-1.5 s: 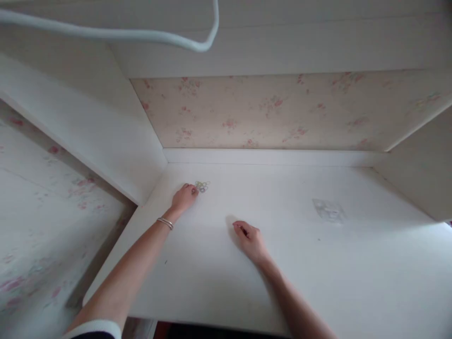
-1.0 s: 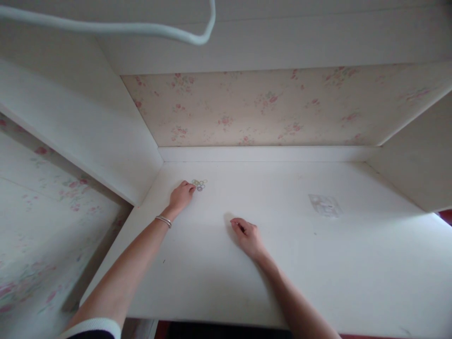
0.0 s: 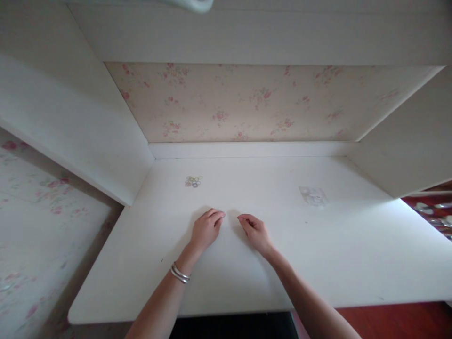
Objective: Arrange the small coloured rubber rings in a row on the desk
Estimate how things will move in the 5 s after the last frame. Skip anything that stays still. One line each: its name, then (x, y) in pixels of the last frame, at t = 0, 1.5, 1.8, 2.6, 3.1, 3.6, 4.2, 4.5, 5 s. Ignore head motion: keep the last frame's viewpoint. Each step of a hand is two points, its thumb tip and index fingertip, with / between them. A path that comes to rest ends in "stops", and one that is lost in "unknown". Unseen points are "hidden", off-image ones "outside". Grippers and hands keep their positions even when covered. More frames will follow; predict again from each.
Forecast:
bunch of small coloured rubber rings: (193, 181) (193, 181) (193, 181) (193, 181) (196, 182) (229, 202) (236, 200) stops
left hand: (222, 219)/(227, 216) (210, 220)/(215, 219) (210, 221)/(215, 220) (213, 223)/(217, 222) (200, 184)/(197, 178) (235, 208)/(234, 200) (251, 198)/(252, 194) (234, 192)/(236, 190) (214, 221)/(216, 220)
right hand: (242, 219)/(237, 220) (191, 185)/(191, 187) (200, 190)/(197, 190) (227, 219)/(223, 217) (233, 217)/(227, 215) (263, 225)/(258, 224) (263, 226)/(257, 225) (262, 226)/(257, 226) (237, 215)/(234, 211)

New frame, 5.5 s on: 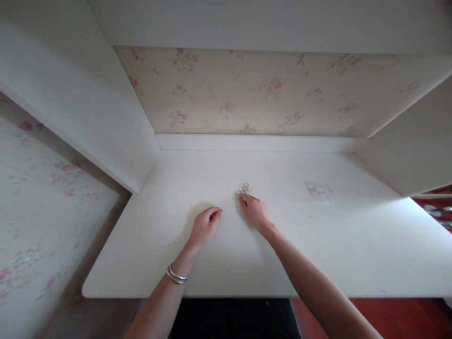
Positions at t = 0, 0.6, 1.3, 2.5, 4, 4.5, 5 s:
pale pink rubber ring: hidden (241, 196) (228, 215) stops
left hand: (220, 212)/(223, 212) (220, 213)/(223, 212) (222, 213)/(225, 214) (232, 206)/(234, 207) (229, 217)/(231, 218) (222, 209)/(225, 212) (223, 209)/(225, 211)
right hand: (241, 199)/(239, 199) (243, 200)/(240, 199) (242, 218)/(237, 218) (255, 221)/(250, 220) (239, 199)/(238, 203) (235, 214)/(232, 216) (232, 217)/(228, 216)

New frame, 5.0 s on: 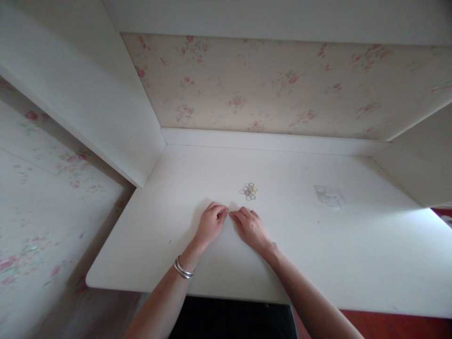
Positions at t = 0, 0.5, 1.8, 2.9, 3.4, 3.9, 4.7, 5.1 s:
left hand: (227, 209)/(229, 211) (230, 207)/(232, 208) (238, 198)/(238, 200) (236, 218)/(236, 216) (233, 217)/(235, 216) (234, 217)/(235, 215) (221, 205)/(223, 205) (221, 205)/(223, 205)
right hand: (236, 217)/(231, 216) (251, 215)/(246, 215) (257, 213)/(252, 214) (252, 214)/(248, 215) (252, 215)/(248, 215) (251, 211)/(247, 212) (245, 191)/(243, 194) (236, 203)/(232, 205)

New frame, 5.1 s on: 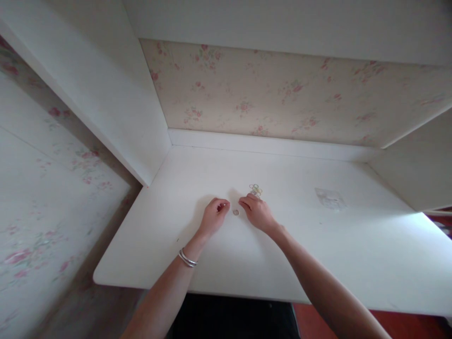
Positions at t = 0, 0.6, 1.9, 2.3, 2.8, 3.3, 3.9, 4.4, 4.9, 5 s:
greyish purple rubber ring: hidden hidden (248, 188) (236, 201) (238, 213) stops
left hand: (228, 204)/(230, 205) (229, 205)/(230, 205) (249, 187)/(248, 189) (238, 199)/(238, 201) (238, 213)/(238, 214) (238, 214)/(239, 214) (235, 209)/(233, 210) stops
right hand: (242, 203)/(238, 205) (242, 215)/(236, 215) (263, 214)/(258, 216) (263, 215)/(257, 216) (262, 216)/(256, 217) (261, 217)/(255, 218) (262, 205)/(257, 203) (267, 199)/(262, 199) (260, 191)/(257, 193) (260, 191)/(258, 194)

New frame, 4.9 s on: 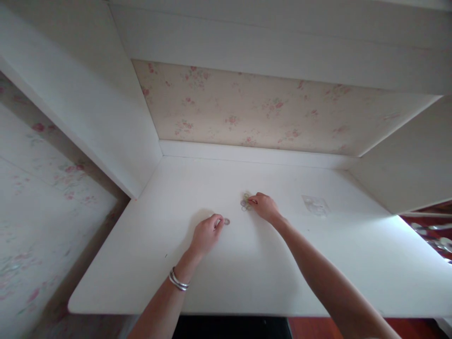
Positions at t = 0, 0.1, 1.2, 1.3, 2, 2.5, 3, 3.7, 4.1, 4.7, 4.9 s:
yellow rubber ring: (249, 201) (249, 201) (236, 222) stops
left hand: (223, 221)/(223, 222) (223, 221)/(223, 222) (224, 221)/(223, 223) (224, 220)/(223, 222) (244, 198)/(246, 200) (239, 198)/(238, 201) (238, 216)/(236, 218) (240, 222)/(238, 225) (217, 213)/(217, 213) (229, 231)/(229, 229) (229, 229)/(228, 229)
right hand: (250, 201)/(248, 203) (250, 201)/(248, 203) (241, 220)/(236, 220) (247, 223)/(242, 223) (266, 233)/(258, 233) (266, 232)/(258, 233) (265, 233)/(258, 234) (264, 234)/(257, 234) (254, 234)/(249, 230) (239, 225)/(237, 222) (240, 225)/(237, 222)

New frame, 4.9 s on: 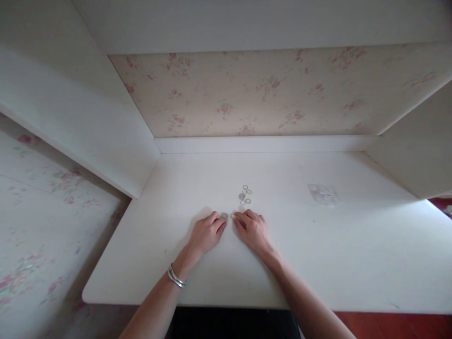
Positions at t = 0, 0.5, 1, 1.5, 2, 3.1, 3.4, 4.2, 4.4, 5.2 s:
grey-green rubber ring: (248, 201) (248, 201) (248, 201) (248, 201) (248, 201) (241, 217) (241, 216) (241, 216) (241, 216) hidden
pale yellow rubber ring: hidden hidden hidden hidden hidden (248, 202) (248, 202) (249, 204) (249, 205) (229, 217)
left hand: (225, 224)/(225, 224) (225, 224)/(225, 224) (226, 219)/(227, 218) (220, 215)/(221, 214) stops
right hand: (237, 219)/(234, 216) (237, 219)/(235, 216) (237, 219)/(235, 216) (246, 213)/(242, 210) (249, 205)/(246, 204) (243, 218)/(240, 220) (254, 209)/(250, 206) (252, 208)/(252, 210) (253, 209)/(253, 212) (234, 218)/(233, 220)

